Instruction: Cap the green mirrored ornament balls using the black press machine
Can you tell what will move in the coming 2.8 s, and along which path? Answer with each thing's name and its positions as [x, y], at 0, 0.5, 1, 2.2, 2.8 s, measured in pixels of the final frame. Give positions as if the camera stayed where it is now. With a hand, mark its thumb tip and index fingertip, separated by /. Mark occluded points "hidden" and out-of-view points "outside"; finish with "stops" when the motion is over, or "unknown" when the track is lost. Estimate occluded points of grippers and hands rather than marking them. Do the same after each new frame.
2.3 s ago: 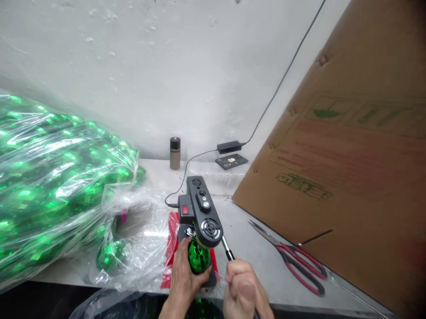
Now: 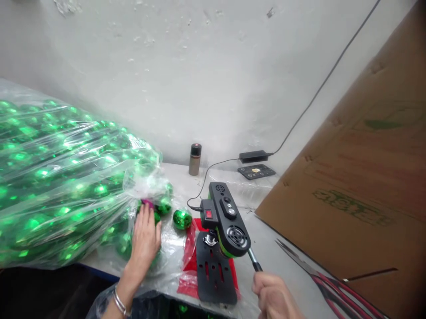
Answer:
green mirrored ornament ball: [182, 219] [187, 221] [187, 227] [215, 266] [217, 268]
left hand: [157, 219]/[154, 207] [190, 228]/[185, 210] [190, 229]/[180, 214] [219, 278]/[205, 247] [220, 279]/[207, 248]

